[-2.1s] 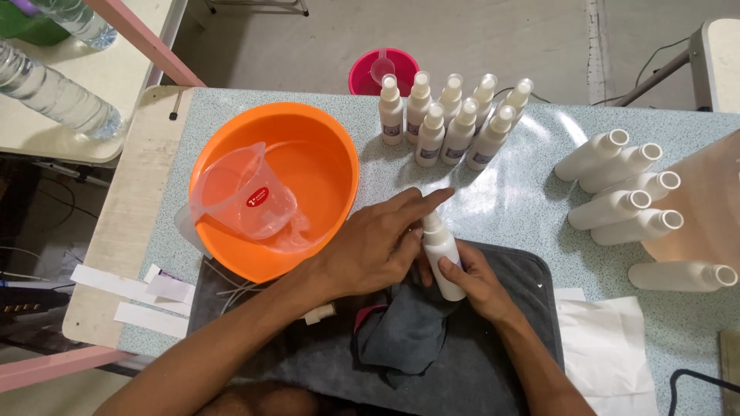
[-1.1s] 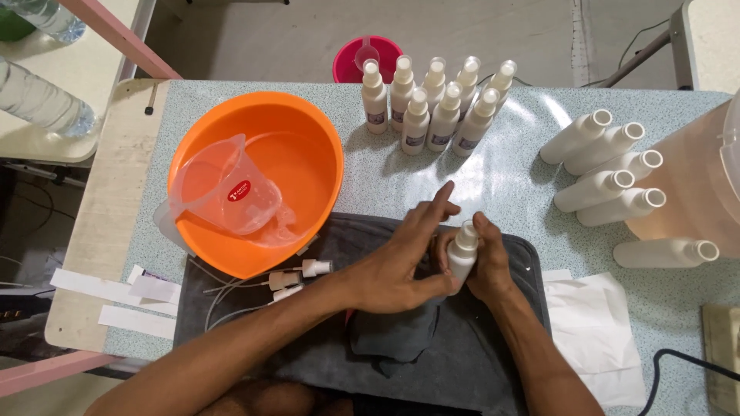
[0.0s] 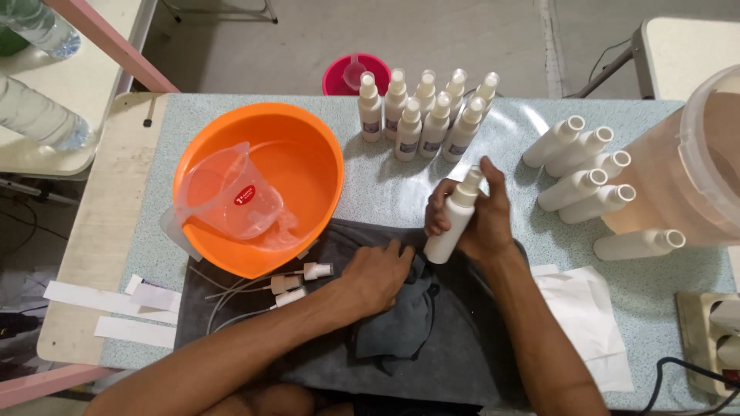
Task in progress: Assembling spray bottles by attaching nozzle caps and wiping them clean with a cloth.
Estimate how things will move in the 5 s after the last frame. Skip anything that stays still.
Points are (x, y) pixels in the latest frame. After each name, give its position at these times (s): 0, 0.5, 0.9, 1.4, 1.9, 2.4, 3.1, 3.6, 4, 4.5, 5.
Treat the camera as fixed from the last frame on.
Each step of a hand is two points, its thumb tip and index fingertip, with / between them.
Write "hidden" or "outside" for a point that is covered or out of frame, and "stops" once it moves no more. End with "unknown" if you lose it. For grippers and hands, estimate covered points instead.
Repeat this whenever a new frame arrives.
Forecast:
white spray bottle: (452, 220) (423, 221) (424, 222) (427, 223) (425, 224) (411, 208) (433, 185) (437, 196) (462, 186) (443, 188) (419, 212)
grey and pink cloth: (395, 314) (395, 314) (395, 314) (395, 314) (395, 314) (395, 314) (400, 295) (397, 260) (403, 272) (394, 236) (411, 239)
left hand: (387, 291)/(407, 252) (426, 246)/(404, 243) (428, 244)/(401, 243) (427, 244)/(404, 246) (425, 246)/(402, 247) (426, 242)/(405, 242) (424, 244)/(411, 253) (412, 214)/(395, 221) (405, 262)/(426, 242) (406, 217)/(415, 213) (423, 224)/(413, 206)
right hand: (492, 164)/(437, 206) (459, 170)/(421, 207) (456, 175)/(417, 192) (456, 179)/(435, 209) (457, 175)/(426, 198) (408, 194)/(382, 180) (419, 196)/(408, 175) (417, 214)/(414, 190) (440, 206)/(442, 188) (417, 192)/(425, 185) (403, 223)/(399, 224)

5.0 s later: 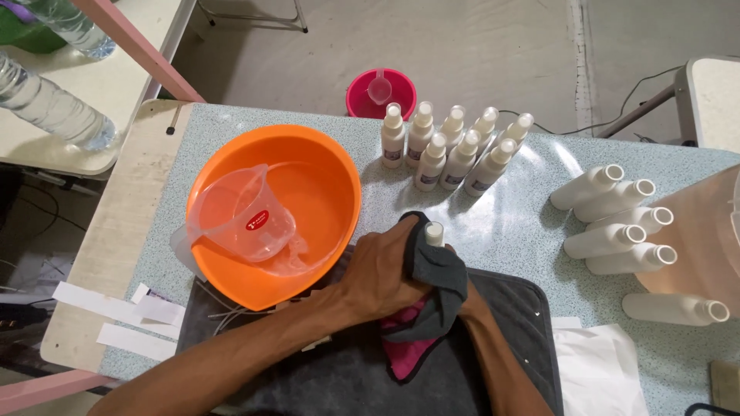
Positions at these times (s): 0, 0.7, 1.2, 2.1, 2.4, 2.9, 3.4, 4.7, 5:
white spray bottle: (434, 248) (413, 252) (421, 246) (435, 236) (464, 234) (446, 234) (437, 247) hidden hidden
grey and pink cloth: (424, 291) (416, 295) (417, 290) (421, 266) (449, 284) (437, 271) (429, 261) (429, 275) (416, 281)
left hand: (438, 272)/(429, 251) (432, 252)/(415, 246) (417, 248)/(402, 256) (439, 249)/(445, 206) (459, 292)/(443, 226) (440, 269)/(430, 197) (442, 306)/(426, 233) (423, 287)/(423, 217) (412, 292)/(408, 215)
right hand: (416, 259)/(412, 259) (403, 269)/(413, 263) (397, 265)/(410, 255) (434, 265)/(412, 242) (490, 233)/(442, 197) (497, 245)/(426, 197) (480, 247)/(419, 204) (491, 234)/(435, 194) (486, 238)/(425, 200)

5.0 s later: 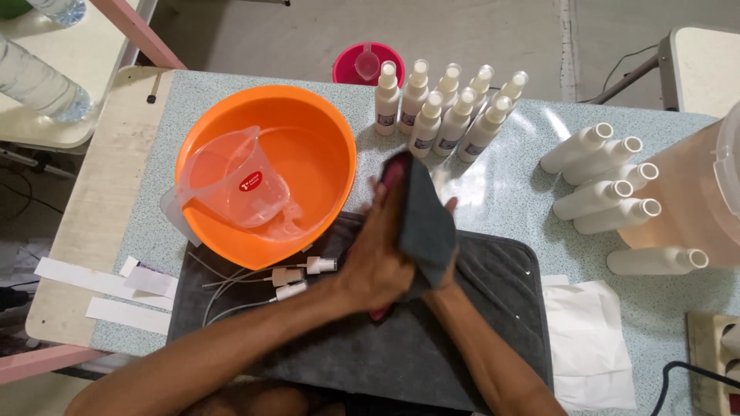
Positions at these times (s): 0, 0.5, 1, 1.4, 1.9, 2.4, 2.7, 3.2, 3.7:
white spray bottle: hidden hidden hidden hidden (466, 208) (469, 209) (477, 212) (452, 204) (415, 212)
grey and pink cloth: (420, 229) (421, 215) (439, 220) (442, 217) (440, 244) (429, 251) (387, 277) (398, 335) (398, 335)
left hand: (413, 248)/(410, 171) (420, 233)/(397, 155) (430, 245)/(430, 170) (435, 255)/(432, 170) (435, 284)/(446, 216) (430, 301)/(451, 232) (414, 331)/(414, 312) (447, 233)/(440, 210) (417, 218)/(419, 184)
right hand: (485, 196)/(426, 160) (474, 203)/(419, 189) (498, 194)/(431, 156) (494, 192)/(432, 157) (502, 193)/(431, 153) (497, 194)/(423, 165) (519, 193)/(453, 188) (529, 204)/(435, 165) (457, 230)/(405, 184)

